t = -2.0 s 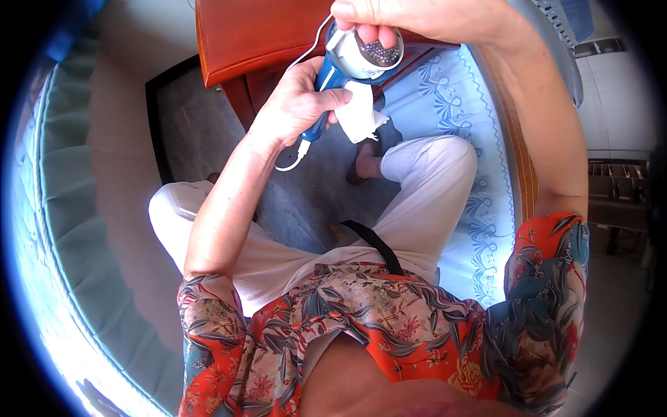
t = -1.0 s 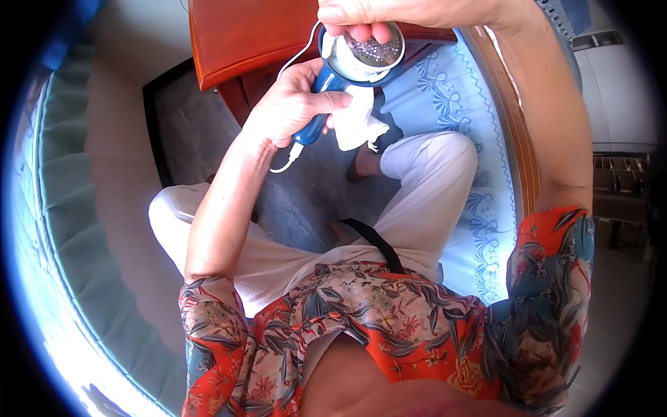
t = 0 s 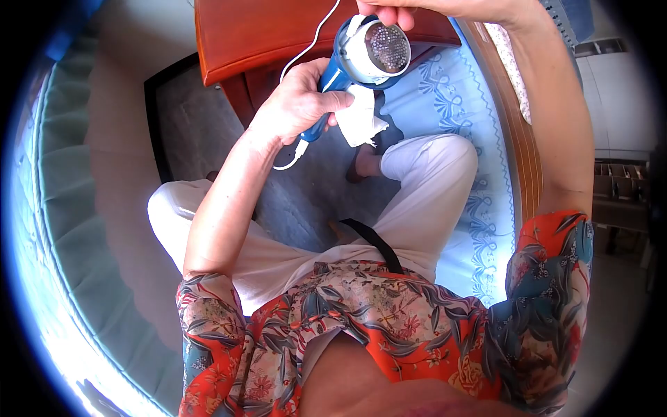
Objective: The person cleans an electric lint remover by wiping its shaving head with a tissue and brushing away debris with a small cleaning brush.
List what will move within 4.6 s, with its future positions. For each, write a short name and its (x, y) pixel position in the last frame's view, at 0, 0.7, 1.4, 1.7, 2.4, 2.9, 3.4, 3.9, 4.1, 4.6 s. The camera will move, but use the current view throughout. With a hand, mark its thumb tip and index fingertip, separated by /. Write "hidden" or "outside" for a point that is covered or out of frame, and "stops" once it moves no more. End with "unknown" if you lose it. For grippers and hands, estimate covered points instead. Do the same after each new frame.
blue electric lint remover: (352, 65) (327, 48) (267, 24) (257, 23) (237, 30) (241, 34) (245, 35) (246, 35) (243, 35) (240, 35)
white tissue: (360, 117) (348, 98) (299, 59) (290, 54) (280, 48) (286, 52) stops
small white cleaning brush: (367, 21) (418, 49) (359, 38) (369, 53) (352, 47) (321, 66) (328, 63) (328, 65) (332, 65) (326, 65)
left hand: (353, 98)/(353, 86) (340, 76)/(338, 57) (281, 36)/(276, 23) (272, 33)/(262, 26) (261, 37)/(252, 33) (266, 44)/(257, 41) (266, 44)/(259, 39) (270, 43)/(265, 41) (267, 41)/(264, 40) (258, 46)/(258, 40)
right hand: outside/(373, 11) (403, 51)/(396, 43) (344, 45)/(339, 35) (364, 62)/(356, 49) (351, 57)/(344, 44) (320, 75)/(313, 69) (319, 69)/(313, 62) (319, 72)/(310, 65) (323, 71)/(316, 63) (318, 75)/(313, 67)

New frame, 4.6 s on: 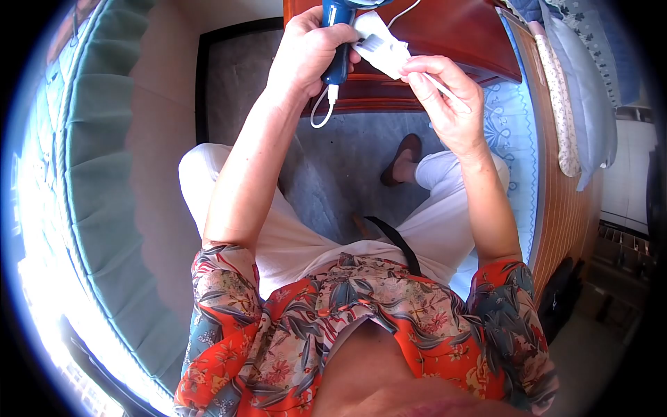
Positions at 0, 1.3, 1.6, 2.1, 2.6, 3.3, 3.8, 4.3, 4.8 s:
blue electric lint remover: (340, 15) (341, 15) (342, 15) (345, 16) (333, 8) outside outside outside outside
white tissue: (380, 48) (381, 48) (383, 48) (385, 49) (375, 40) (405, 84) hidden hidden hidden
small white cleaning brush: (419, 71) (424, 78) (424, 82) (427, 83) (431, 79) hidden (62, 156) (50, 157) (36, 142)
left hand: (355, 31)/(354, 26) (359, 29)/(357, 24) (356, 33)/(357, 25) (366, 33)/(363, 24) (352, 25)/(351, 21) (393, 32)/(392, 25) (370, 36)/(386, 24) (386, 26)/(399, 10) (403, 40)/(416, 28)
right hand: (410, 77)/(407, 68) (410, 84)/(409, 73) (409, 84)/(408, 75) (414, 86)/(409, 74) (423, 85)/(415, 68) unknown

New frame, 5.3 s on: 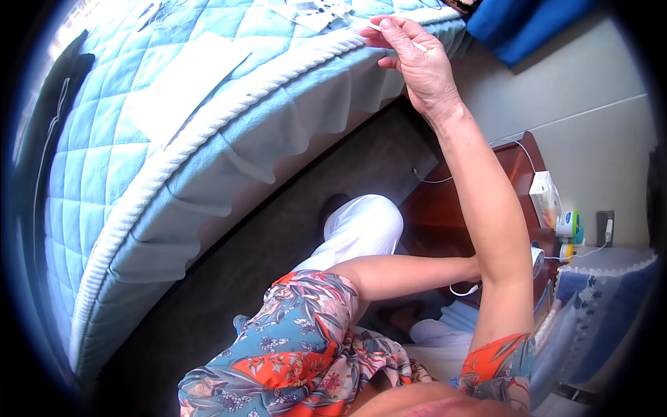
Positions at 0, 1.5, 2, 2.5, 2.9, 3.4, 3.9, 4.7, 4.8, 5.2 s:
blue electric lint remover: (537, 261) (510, 275) (503, 279) (499, 274) (504, 282) (503, 281) (502, 280) (501, 285) stops
white tissue: hidden (492, 298) (486, 303) (484, 302) (483, 307) stops
small white cleaning brush: (384, 30) (548, 303) (539, 293) (539, 308) (538, 319) (541, 313) (533, 316) (531, 313) (528, 316) (521, 320)
left hand: (513, 265)/(522, 263) (500, 287)/(501, 280) (495, 292)/(496, 284) (496, 287)/(498, 279) (494, 294)/(500, 286) stops
right hand: (385, 21)/(371, 25) (569, 315)/(561, 308) (556, 290)/(548, 289) (524, 303)/(522, 303) (533, 319)/(527, 323) (548, 315)/(541, 318) (544, 312)/(539, 316) (544, 307)/(540, 310) (540, 311)/(535, 313) (526, 318)/(520, 315)

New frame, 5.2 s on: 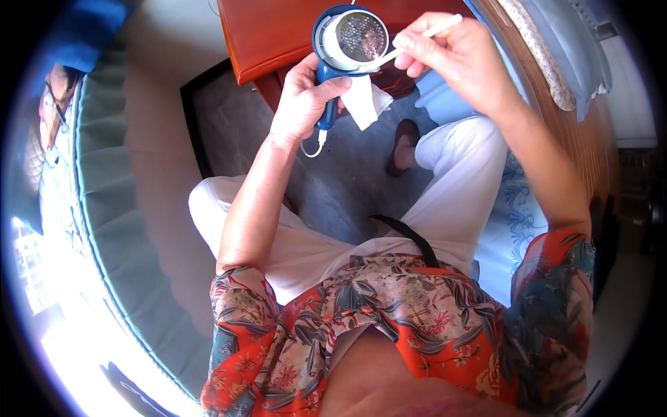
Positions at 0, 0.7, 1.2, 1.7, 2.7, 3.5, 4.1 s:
blue electric lint remover: (343, 60) (332, 52) (342, 58) (345, 63) (349, 68) (348, 65) (331, 53)
white tissue: (365, 102) (358, 93) (365, 101) (361, 107) (361, 112) (360, 108) (354, 94)
small white cleaning brush: (404, 48) (382, 67) (394, 54) (418, 10) (415, 9) (411, 18) (396, 29)
left hand: (349, 81)/(346, 65) (339, 73)/(336, 61) (339, 79)/(333, 50) (338, 85)/(331, 46) (340, 91)/(338, 54) (340, 87)/(339, 55) (329, 77)/(324, 49)
right hand: (400, 39)/(395, 47) (379, 67)/(372, 65) (389, 43)/(375, 46) outside/(408, 10) outside/(421, 0) (420, 7)/(415, 13) (412, 25)/(410, 24)

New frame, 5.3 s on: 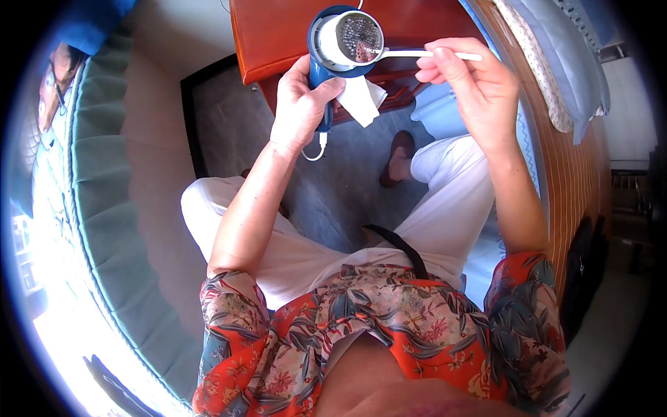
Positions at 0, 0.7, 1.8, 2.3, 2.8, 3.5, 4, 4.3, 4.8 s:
blue electric lint remover: (336, 58) (330, 56) (324, 56) (324, 58) (311, 51) (287, 44) (293, 51) (291, 50) (275, 39)
white tissue: (361, 100) (358, 97) (355, 95) (357, 95) (350, 86) (337, 76) (343, 92) (338, 98) (313, 103)
small white cleaning brush: (419, 53) (390, 70) (374, 73) (388, 67) (429, 41) (394, 64) (404, 26) (391, 7) outside
left hand: (341, 80)/(338, 64) (337, 77)/(334, 67) (336, 76)/(333, 64) (335, 75)/(332, 62) (327, 70)/(323, 63) (309, 62)/(310, 55) (318, 74)/(319, 54) (314, 82)/(314, 46) (293, 77)/(311, 44)
right hand: (441, 54)/(427, 46) (416, 68)/(396, 61) (413, 69)/(389, 65) (426, 64)/(407, 60) (470, 52)/(453, 38) (432, 61)/(413, 56) (449, 23)/(427, 19) (437, 3)/outside outside

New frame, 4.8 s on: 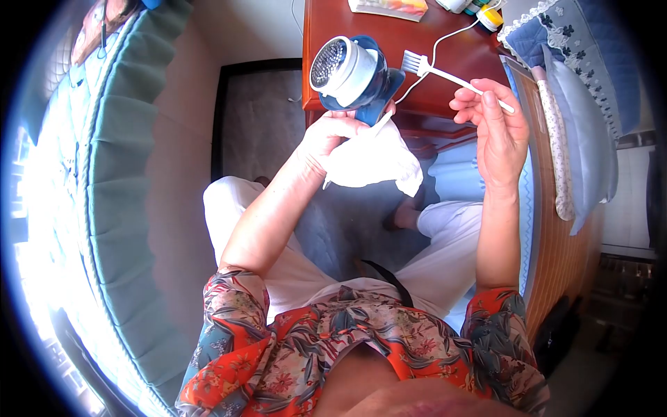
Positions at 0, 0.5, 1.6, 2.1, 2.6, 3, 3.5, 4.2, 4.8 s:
blue electric lint remover: (357, 85) (350, 81) (373, 97) (375, 94) (377, 94) (378, 87) (380, 88) (375, 78) (375, 88)
white tissue: (373, 160) (368, 149) (439, 62) (418, 77) (392, 120) (406, 107) (427, 86) (377, 100) (426, 66)
small white cleaning brush: (456, 80) (383, 45) (385, 37) stops
left hand: (364, 131)/(386, 101) (358, 123)/(377, 96) (389, 127)/(398, 109) (385, 123)/(388, 113) (386, 122)/(390, 108) (383, 119)/(385, 106) (385, 120)/(385, 115) (380, 108)/(380, 97) (384, 115)/(383, 109)
right hand: (489, 93)/(472, 80) (397, 64)/(391, 56) (436, 64)/(441, 43) (422, 84)/(418, 73) (408, 125)/(405, 112) (426, 103)/(424, 97) (440, 87)/(436, 82) (387, 114)/(387, 110) (433, 68)/(428, 61)

